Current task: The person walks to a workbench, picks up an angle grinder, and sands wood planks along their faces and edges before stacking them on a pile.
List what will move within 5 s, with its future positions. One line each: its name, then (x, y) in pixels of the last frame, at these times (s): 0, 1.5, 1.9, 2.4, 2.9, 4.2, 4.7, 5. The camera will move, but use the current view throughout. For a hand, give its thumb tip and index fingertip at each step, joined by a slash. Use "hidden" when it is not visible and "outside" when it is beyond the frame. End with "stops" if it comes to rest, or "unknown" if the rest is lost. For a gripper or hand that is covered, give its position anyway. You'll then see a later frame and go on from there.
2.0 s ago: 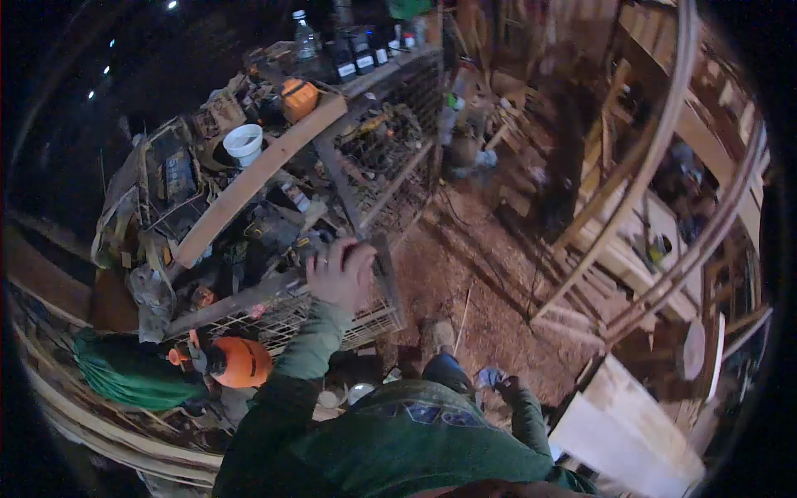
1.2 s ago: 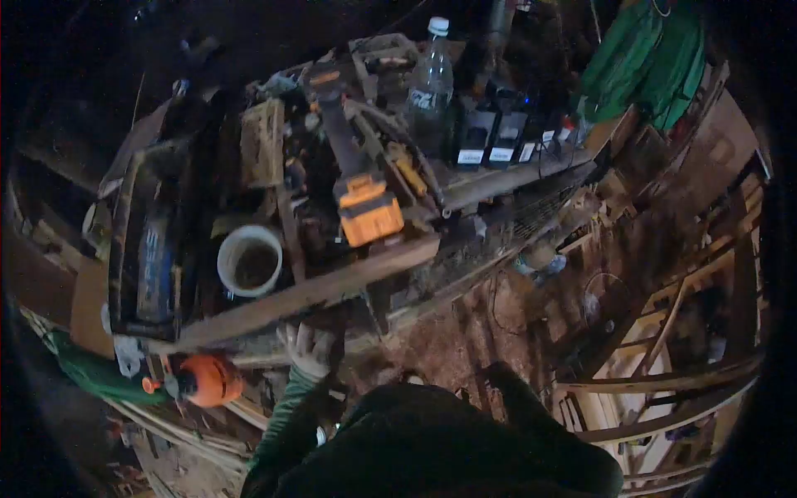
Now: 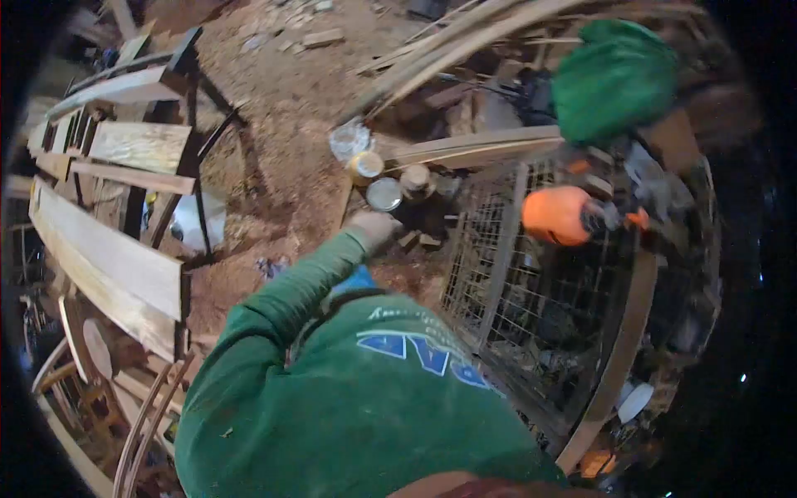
left hand: (391, 242)/(398, 232) outside outside outside outside outside unknown
right hand: (452, 337)/(452, 343) outside outside outside outside outside stops

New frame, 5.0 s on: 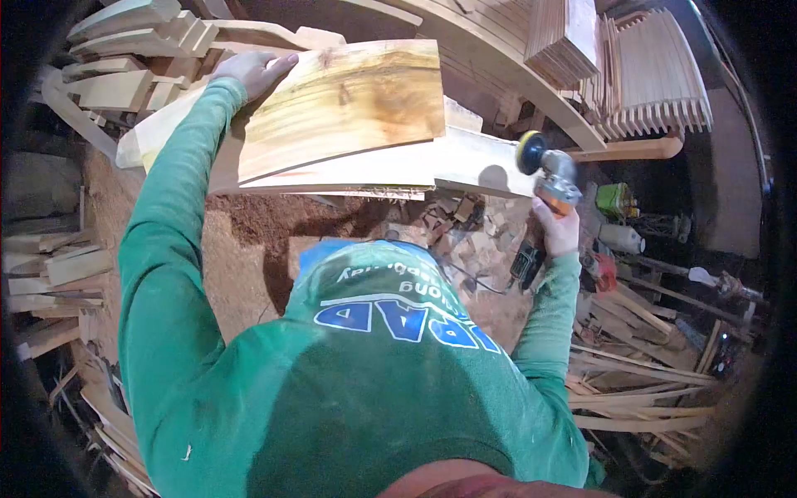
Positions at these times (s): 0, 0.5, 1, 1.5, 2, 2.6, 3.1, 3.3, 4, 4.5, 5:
orange and black angle grinder: (555, 205) (479, 152) (458, 80) (473, 136) (470, 76) (465, 75) (479, 90) (479, 79) (437, 138) (446, 126) (462, 98)
yellowish knotty wood plank: (318, 112) (313, 137) (311, 140) (316, 140) (315, 138) (316, 134) (318, 133) (320, 134) (315, 132) (302, 129) (318, 130)
left hand: (298, 59)/(274, 64) (314, 84)/(299, 76) (317, 80)/(303, 73) (316, 83)/(301, 74) (315, 82)/(301, 75) (316, 82)/(302, 75) (316, 82)/(302, 76) (316, 82)/(302, 76) (314, 83)/(302, 76) (312, 88)/(304, 77) (323, 135)/(321, 95)
right hand: (536, 203)/(541, 190) (464, 184)/(469, 156) (442, 96)/(445, 94) (462, 148)/(462, 145) (458, 86)/(461, 95) (449, 80)/(458, 95) (465, 97)/(470, 109) (462, 85)/(471, 101) (423, 164)/(418, 143) (430, 141)/(454, 123) (445, 107)/(448, 111)

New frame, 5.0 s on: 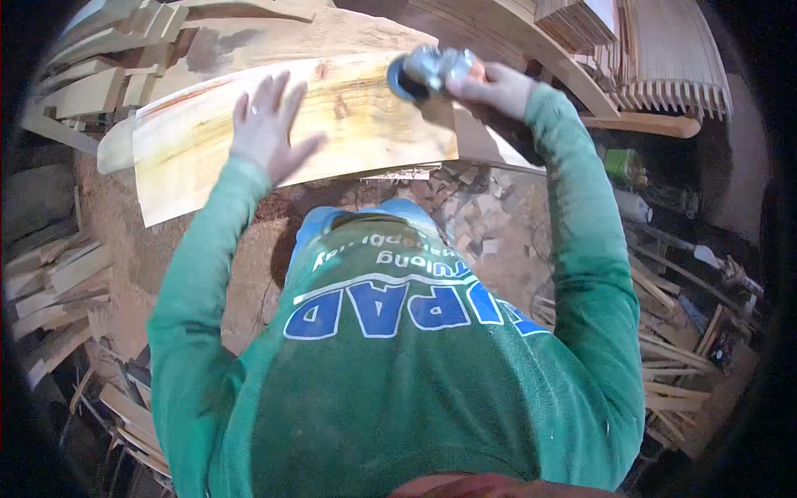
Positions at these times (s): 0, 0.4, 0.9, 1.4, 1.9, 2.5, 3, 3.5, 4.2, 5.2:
orange and black angle grinder: (472, 80) (451, 90) (453, 128) (575, 133) (553, 121) (137, 164) (49, 261) (76, 239) (256, 105) (586, 86)
yellowish knotty wood plank: (299, 124) (294, 127) (286, 126) (270, 121) (227, 111) (151, 156) (129, 213) (120, 191) (228, 122) (239, 110)
left hand: (305, 128)/(298, 83) (246, 179)/(265, 132) (256, 184)/(272, 138) (238, 150)/(239, 113) (108, 195)/(96, 170) (121, 196)/(114, 175) (111, 204)/(103, 187) (114, 203)/(106, 184) (126, 198)/(118, 183) (111, 205)/(92, 167)
right hand: (450, 89)/(453, 89) (436, 115)/(446, 97) (435, 156)/(430, 127) (567, 122)/(560, 122) (572, 93)/(526, 107) (119, 188)/(160, 142) (48, 290)/(63, 240) (75, 268)/(86, 208) (212, 143)/(258, 81) (560, 77)/(556, 87)

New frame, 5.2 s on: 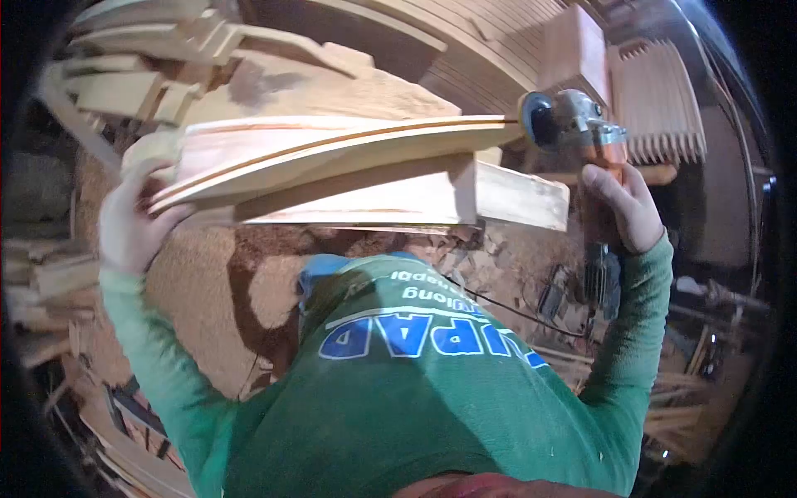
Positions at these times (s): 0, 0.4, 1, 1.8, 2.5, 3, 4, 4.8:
orange and black angle grinder: (601, 174) (362, 191) (584, 164) (572, 292) (557, 330) (575, 311) (448, 381) (187, 414)
yellowish knotty wood plank: (342, 156) (261, 173) (354, 152) (414, 131) (392, 166) (400, 230) (303, 276) (199, 321)
left hand: (182, 211)/(167, 163) (210, 200)/(194, 170) (208, 200)/(198, 167) (417, 86)/(378, 68) (379, 144)/(375, 120) (327, 282)/(369, 250) (202, 314)/(185, 291) (186, 314)/(179, 298)
right hand: (590, 171)/(583, 174) (328, 239)/(330, 190) (564, 169)/(558, 160) (574, 283)/(566, 280) (564, 318)/(557, 320) (579, 305)/(573, 299) (425, 399)/(438, 350) (183, 429)/(175, 371)

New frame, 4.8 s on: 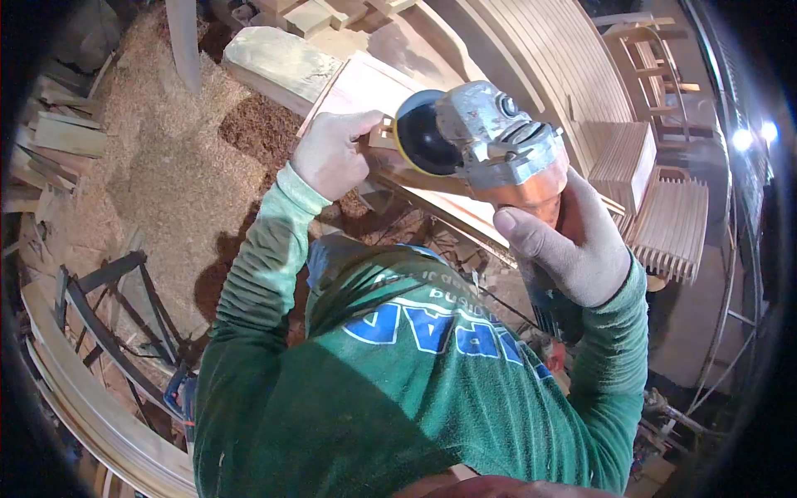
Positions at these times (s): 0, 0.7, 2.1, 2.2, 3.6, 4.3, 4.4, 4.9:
orange and black angle grinder: (526, 199) (572, 220) (648, 243) (639, 236) (649, 276) (620, 290) (616, 293) (603, 288)
yellowish knotty wood plank: (405, 164) (432, 152) (479, 169) (475, 172) (502, 166) (536, 168) (533, 173) (476, 193)
left hand: (389, 150)/(397, 130) (395, 154)/(394, 126) (366, 156)/(355, 126) (371, 157)/(367, 131) (378, 146)/(367, 104) (547, 178)/(558, 157) (538, 178)/(550, 162) (458, 218)/(495, 190)
right hand: (507, 221)/(508, 156) (555, 240)/(558, 183) (645, 240)/(639, 235) (633, 240)/(627, 229) (653, 265)/(645, 263) (628, 283)/(619, 278) (626, 287)/(618, 282) (616, 282)/(611, 274)

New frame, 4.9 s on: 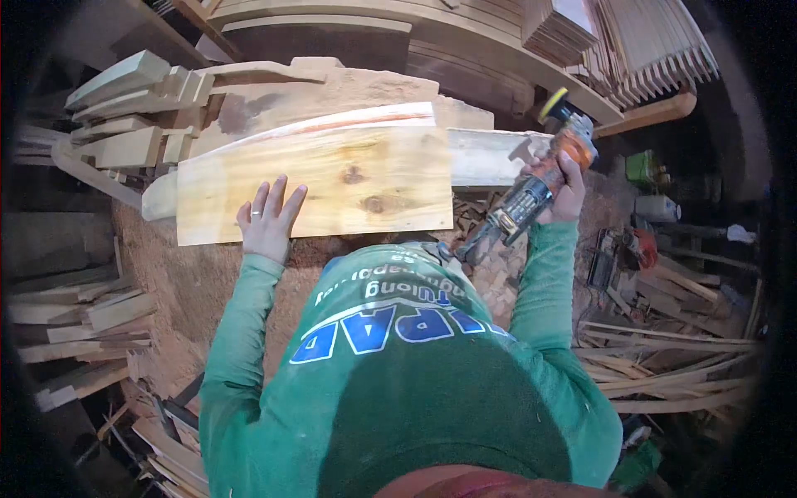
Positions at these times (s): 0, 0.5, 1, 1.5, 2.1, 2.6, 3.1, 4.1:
orange and black angle grinder: (550, 174) (547, 172) (550, 161) (540, 155) (529, 160) (531, 158) (523, 159) (516, 163)
yellowish knotty wood plank: (318, 187) (329, 180) (329, 180) (329, 180) (302, 192) (314, 182) (317, 186) (598, 44)
left hand: (295, 228)/(295, 186) (530, 211)/(511, 209) (529, 210)/(510, 189) (511, 178)/(506, 155) (307, 227)/(317, 230) (287, 216)/(297, 217) (276, 211)/(284, 212) (395, 154)/(383, 114)
right hand: (565, 154)/(553, 146) (558, 162)/(550, 152) (550, 160)/(534, 157) (528, 147)/(515, 157) (510, 159)/(495, 187) (494, 156)/(487, 173) (497, 154)/(480, 181) (630, 88)/(623, 72)

